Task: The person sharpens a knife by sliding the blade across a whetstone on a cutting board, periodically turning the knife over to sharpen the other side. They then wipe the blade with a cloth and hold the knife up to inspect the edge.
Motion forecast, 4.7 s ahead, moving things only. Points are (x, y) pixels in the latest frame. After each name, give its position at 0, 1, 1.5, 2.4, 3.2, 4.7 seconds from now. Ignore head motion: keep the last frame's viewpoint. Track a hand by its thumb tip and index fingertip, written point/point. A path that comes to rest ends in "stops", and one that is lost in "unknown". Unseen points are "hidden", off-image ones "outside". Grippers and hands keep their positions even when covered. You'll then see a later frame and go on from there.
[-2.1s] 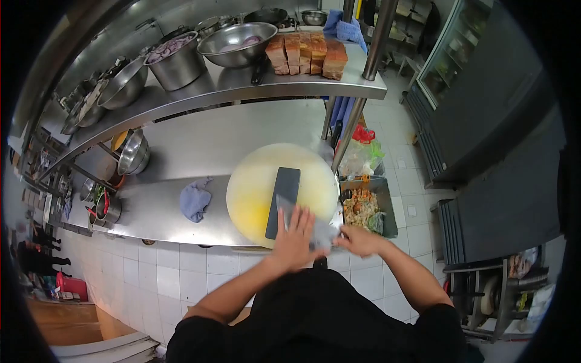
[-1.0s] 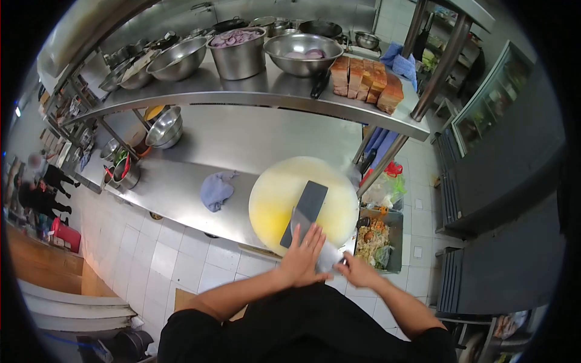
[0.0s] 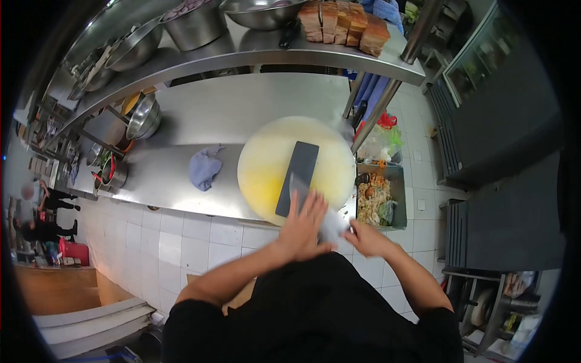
broad steel kitchen knife: (324, 215) (332, 206) (331, 217) (325, 200) (314, 163) (333, 197)
left hand: (336, 236)/(324, 193) (345, 233)/(332, 187) (344, 242)/(332, 197) (339, 222)/(326, 182) (331, 181)/(313, 146) (348, 231)/(333, 188)
right hand: (341, 225)/(347, 221) (351, 218)/(357, 220) (352, 227)/(357, 229) (343, 216)/(349, 215) (329, 181)/(336, 176) (353, 217)/(359, 218)

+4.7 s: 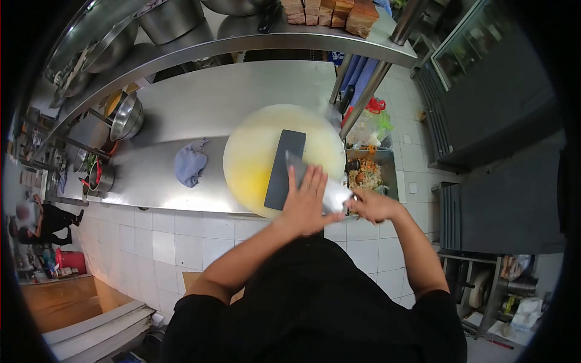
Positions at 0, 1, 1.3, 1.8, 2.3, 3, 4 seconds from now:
broad steel kitchen knife: (323, 186) (308, 135) (307, 184) (307, 195) (322, 204) (319, 153) (279, 160)
left hand: (341, 220)/(323, 176) (328, 154)/(306, 124) (326, 204)/(301, 163) (325, 219)/(303, 176) (335, 225)/(320, 181) (337, 179)/(317, 141) (236, 124)/(278, 119)
right hand: (345, 205)/(351, 206) (319, 160)/(328, 158) (326, 198)/(332, 190) (325, 209)/(330, 196) (344, 216)/(347, 209) (335, 180)/(339, 180) (298, 175)/(296, 191)

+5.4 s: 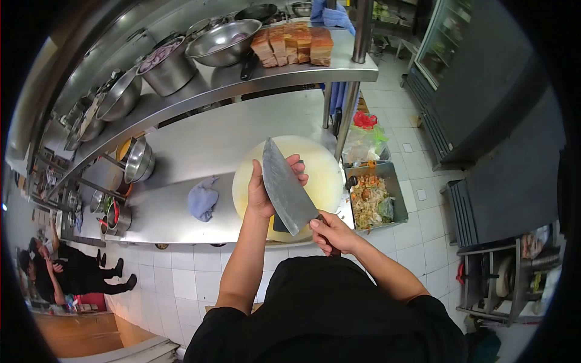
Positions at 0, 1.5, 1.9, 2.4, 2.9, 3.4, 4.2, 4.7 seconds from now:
broad steel kitchen knife: (293, 199) (298, 197) (281, 183) (316, 223) (299, 226) (286, 222) (293, 210) (327, 208)
left hand: (246, 158)/(295, 154) (239, 180)/(259, 174) (269, 194)/(247, 179) (308, 244)/(288, 211) (304, 252)/(276, 221) (295, 249)/(262, 223) (300, 236)/(270, 208) (329, 234)/(305, 199)
right hand: (310, 219)/(303, 217) (316, 221)/(313, 220) (299, 199)/(299, 179) (329, 245)/(328, 216) (318, 241)/(314, 213) (305, 233)/(295, 209) (312, 222)/(305, 199) (342, 229)/(344, 201)

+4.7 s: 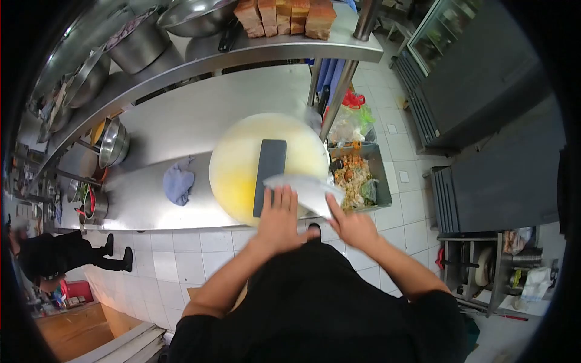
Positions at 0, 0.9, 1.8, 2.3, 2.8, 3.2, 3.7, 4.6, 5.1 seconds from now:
broad steel kitchen knife: (311, 193) (272, 183) (310, 162) (263, 164) (259, 162) (278, 165) (310, 165) (268, 195) (301, 193)
left hand: (313, 222)/(288, 183) (277, 210)/(246, 180) (313, 192)/(290, 156) (268, 189)/(240, 165) (267, 189)/(237, 165) (283, 195)/(253, 164) (310, 193)/(287, 156) (277, 223)/(246, 195) (307, 221)/(280, 187)
right hand: (327, 216)/(329, 187) (287, 203)/(283, 177) (322, 194)/(326, 168) (281, 187)/(278, 162) (277, 182)/(273, 160) (293, 187)/(290, 162) (319, 192)/(325, 165) (289, 213)/(282, 186) (319, 214)/(317, 187)

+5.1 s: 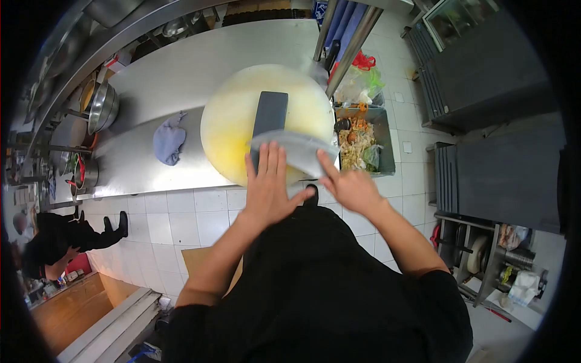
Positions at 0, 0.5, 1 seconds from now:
broad steel kitchen knife: (302, 152) (314, 132) (269, 128)
left hand: (307, 184)/(279, 144) (317, 167)/(292, 124) (275, 157)/(243, 125)
right hand: (322, 177)/(321, 148) (325, 168)/(332, 140) (288, 153)/(286, 124)

